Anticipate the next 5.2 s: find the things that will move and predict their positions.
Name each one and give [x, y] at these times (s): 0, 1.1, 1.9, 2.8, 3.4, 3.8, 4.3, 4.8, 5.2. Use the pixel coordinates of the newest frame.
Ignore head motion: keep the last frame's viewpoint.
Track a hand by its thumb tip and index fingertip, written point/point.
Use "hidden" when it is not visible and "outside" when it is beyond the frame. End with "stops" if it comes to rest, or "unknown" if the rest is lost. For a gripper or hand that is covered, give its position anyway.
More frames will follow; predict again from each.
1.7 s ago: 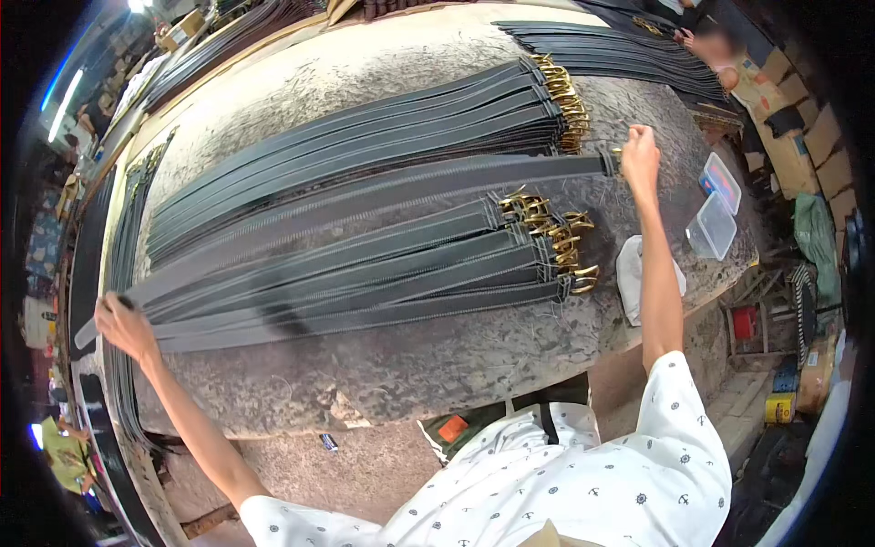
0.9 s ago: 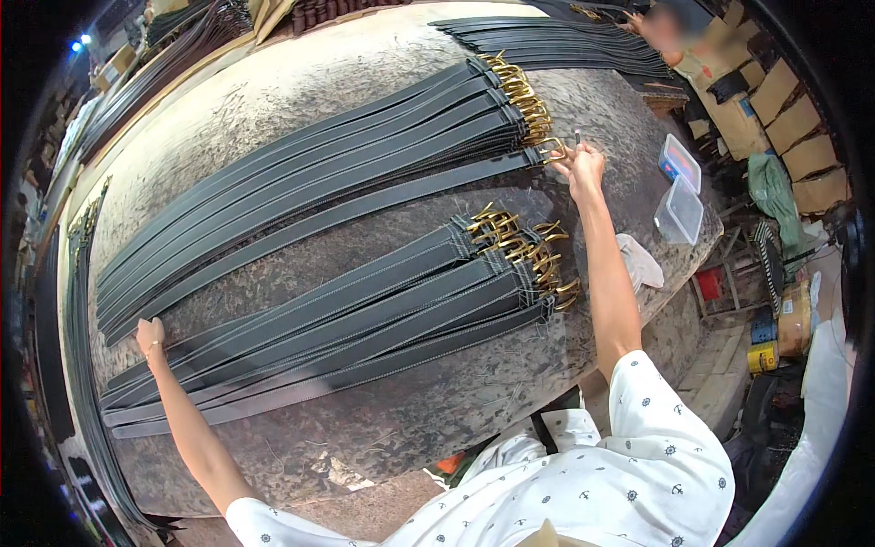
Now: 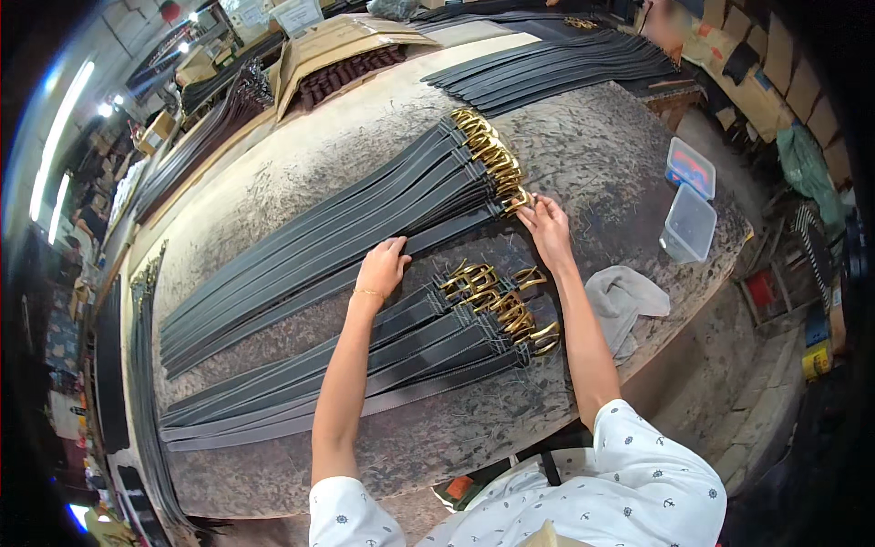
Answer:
dark grey belt with gold buckle: [342, 279] [341, 280] [327, 292] [317, 290] [329, 286] stops
dark grey belt with gold buckle: [372, 403] [372, 403] [372, 403] [372, 403] [372, 403] [372, 403] [372, 403] [325, 403] [324, 414]
small thread-burning stick with glowing tip: hidden hidden [542, 185] [546, 188] [546, 193] [549, 189] [545, 193] [561, 174] [596, 248]
left hand: [408, 257]/[403, 239] [397, 261]/[401, 244] [369, 362]/[345, 351] [301, 315]/[295, 310] [297, 307]/[300, 286] [293, 285]/[293, 266] [292, 287]/[286, 265] [378, 406]/[363, 389] [383, 404]/[372, 390]
right hand: [538, 197]/[531, 195] [527, 197]/[518, 193] [542, 190]/[540, 183] [550, 193]/[543, 190] [549, 195]/[542, 194] [552, 194]/[546, 192] [548, 194]/[541, 193] [563, 180]/[559, 174] [599, 255]/[591, 245]

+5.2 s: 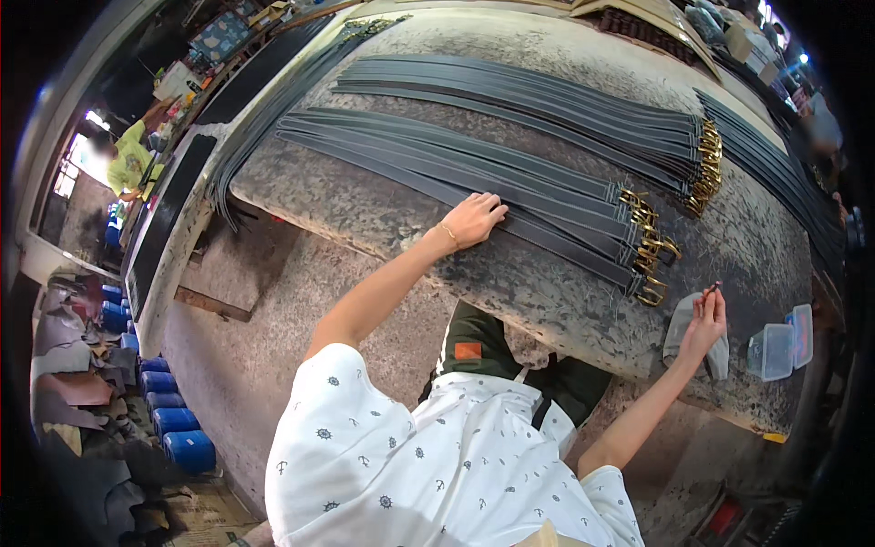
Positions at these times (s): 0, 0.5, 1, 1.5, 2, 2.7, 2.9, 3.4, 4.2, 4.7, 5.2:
dark grey belt with gold buckle: [446, 196] [498, 244] [520, 251] [532, 248] [530, 248] [526, 248] [525, 250] [520, 251] stops
small thread-burning stick with glowing tip: [715, 286] [675, 313] [645, 299] [616, 308] [613, 306] [614, 305] [630, 306] [634, 313] [600, 318] stops
left hand: [500, 224]/[504, 207] [488, 242]/[494, 220] [602, 290]/[604, 282] [600, 306]/[603, 301] unknown
right hand: [713, 292]/[713, 282] [677, 319]/[676, 310] [646, 310]/[646, 303] [620, 310]/[624, 310] [616, 314]/[621, 310] [618, 313]/[622, 310] [633, 313]/[635, 310] [636, 320]/[638, 317] [601, 325]/[606, 323] stops

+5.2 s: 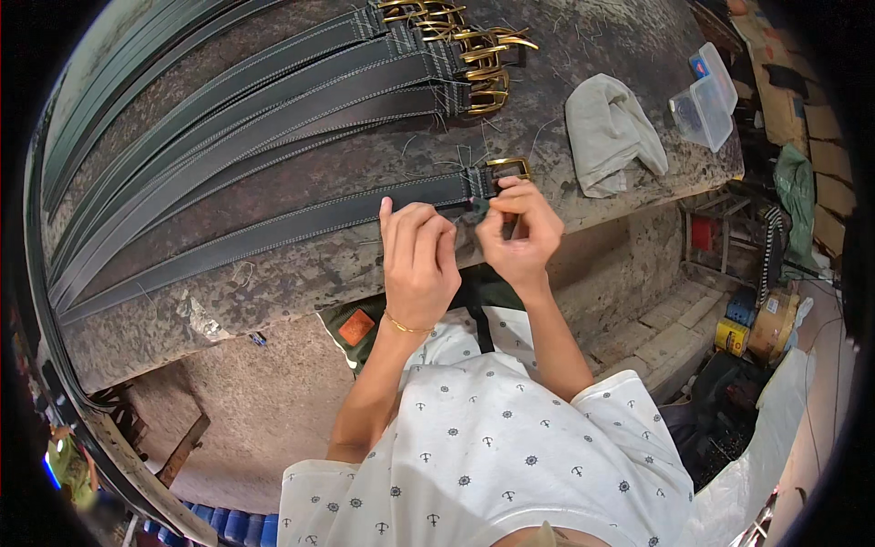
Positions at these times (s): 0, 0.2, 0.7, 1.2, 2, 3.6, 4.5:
dark grey belt with gold buckle: [287, 228] [292, 228] [302, 226] [306, 224] [297, 227] [287, 230] [289, 222]
small thread-burning stick with glowing tip: [481, 202] [518, 179] [496, 199] [489, 202] [497, 192] [473, 182] [556, 157]
left hand: [445, 228]/[446, 224] [449, 200]/[452, 179] [448, 191]/[470, 177] [451, 194]/[467, 179] [445, 187]/[460, 172] [448, 201]/[446, 191] [512, 161]/[520, 139]
right hand: [489, 206]/[494, 204] [526, 189]/[531, 182] [502, 200]/[510, 195] [497, 205]/[506, 202] [502, 200]/[512, 195] [481, 190]/[485, 181] [564, 166]/[560, 148]

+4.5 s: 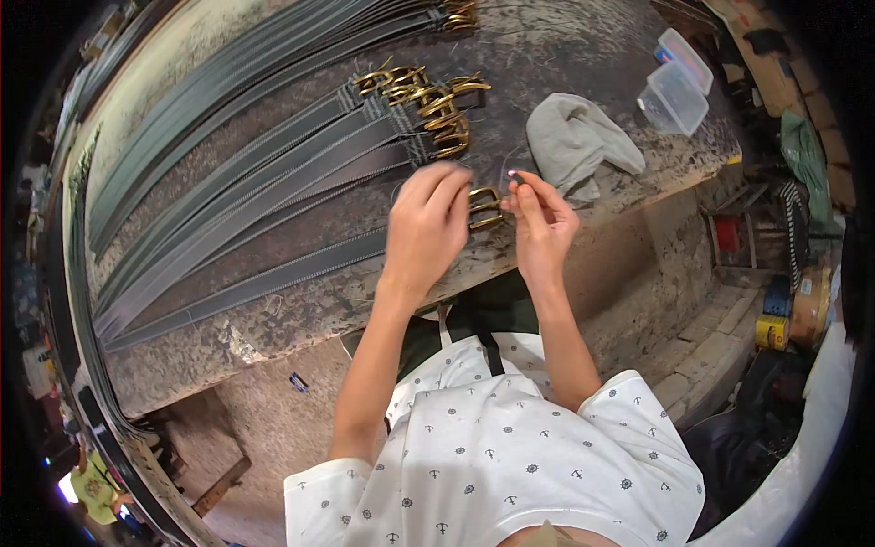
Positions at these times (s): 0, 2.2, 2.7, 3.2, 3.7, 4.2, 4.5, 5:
light grey cloth: [578, 142] [672, 201] [594, 200] [594, 200] [594, 200] [495, 216] [527, 194] [572, 164]
small thread-burning stick with glowing tip: [517, 179] [663, 255] [617, 215] [518, 182] [558, 160] [593, 163] [619, 170] [570, 133]
left hand: [475, 192]/[475, 171] [636, 204]/[642, 186] [536, 233]/[537, 191] [470, 250]/[448, 216] [549, 245]/[557, 220] [467, 223]/[458, 193] [520, 192]/[523, 181] [434, 238]/[416, 205]
right hand: [524, 185]/[519, 171] [662, 262]/[659, 272] [627, 228]/[634, 244] [527, 183]/[548, 199] [572, 170]/[586, 187] [605, 177]/[614, 194] [625, 184]/[634, 203] [585, 136]/[596, 154]

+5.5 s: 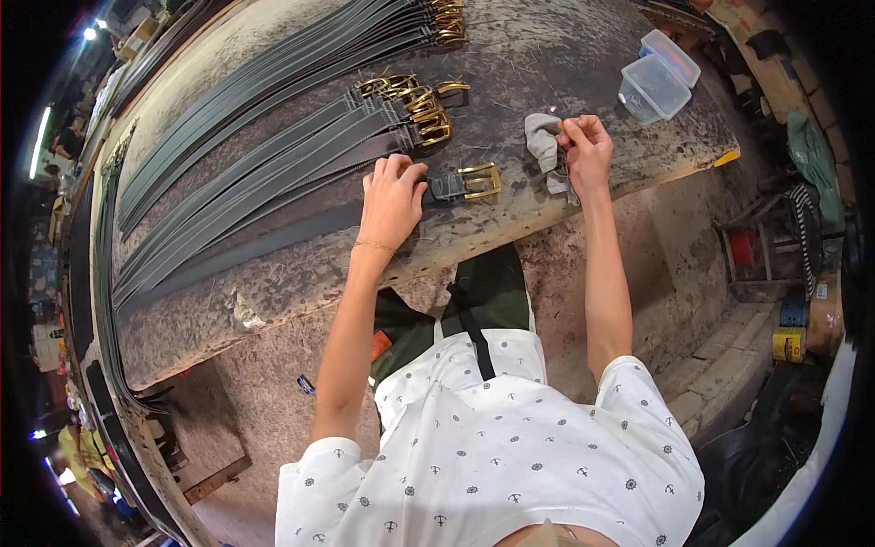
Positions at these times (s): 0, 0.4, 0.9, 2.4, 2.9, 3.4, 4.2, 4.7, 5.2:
dark grey belt with gold buckle: [309, 228] [316, 231] [321, 233] [337, 228] [342, 227] [341, 229] [340, 228] stops
small thread-burning stick with glowing tip: [558, 118] [500, 120] [456, 187] [476, 181] [481, 199] [472, 211] [471, 211] [481, 201] [475, 187]
left hand: [424, 184]/[424, 172] [448, 195]/[433, 184] [444, 210]/[444, 203] [459, 222]/[456, 219] [458, 224]/[452, 211] [460, 229]/[458, 221] [457, 228]/[457, 221] [444, 224]/[447, 212] [461, 211]/[455, 208]
right hand: [568, 120]/[577, 128] [512, 127]/[511, 120] [465, 184]/[468, 181] [484, 181]/[484, 175] [490, 202]/[493, 195] [483, 214]/[485, 207] [482, 215]/[483, 208] [489, 204]/[492, 198] [482, 190]/[486, 186]

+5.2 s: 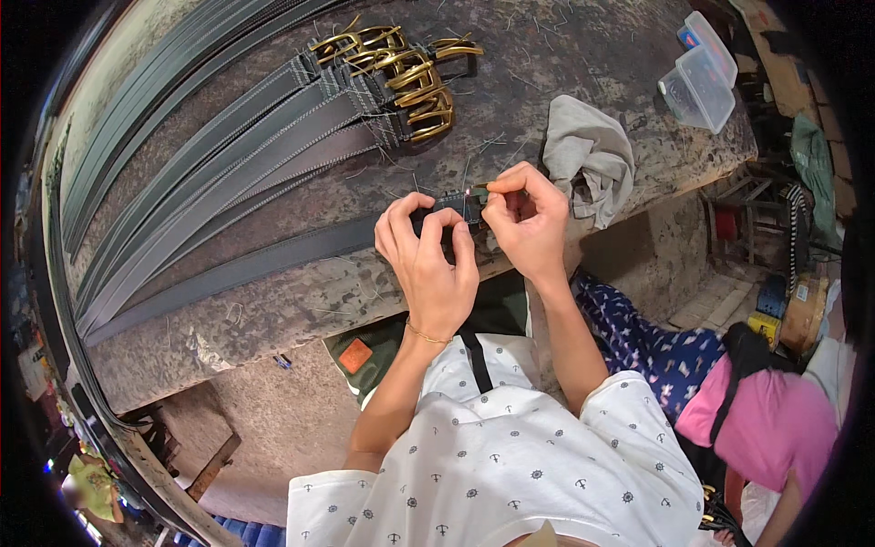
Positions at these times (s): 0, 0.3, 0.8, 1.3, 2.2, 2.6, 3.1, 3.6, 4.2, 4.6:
light grey cloth: [589, 156] [589, 156] [589, 156] [589, 156] [589, 156] [589, 156] [589, 156] [531, 150] [476, 177] [465, 176]
small thread-burning stick with glowing tip: [479, 191] [476, 195] [476, 196] [462, 219] [457, 225] [455, 220] [493, 189] [682, 204] [616, 199] [603, 200]
left hand: [460, 226]/[452, 222] [460, 228]/[453, 223] [460, 228]/[454, 222] [441, 258]/[440, 249] [442, 260]/[444, 253] [434, 259]/[437, 255] [435, 248]/[433, 239] [501, 200]/[518, 162] [444, 224]/[454, 196] [453, 235]/[448, 200]
right hand: [488, 195]/[494, 191] [487, 199]/[494, 195] [486, 200]/[493, 195] [478, 221]/[479, 213] [474, 225]/[475, 220] [473, 222]/[474, 215] [506, 190]/[505, 180] [678, 217]/[683, 203] [613, 209]/[616, 206] [617, 205]/[617, 203]

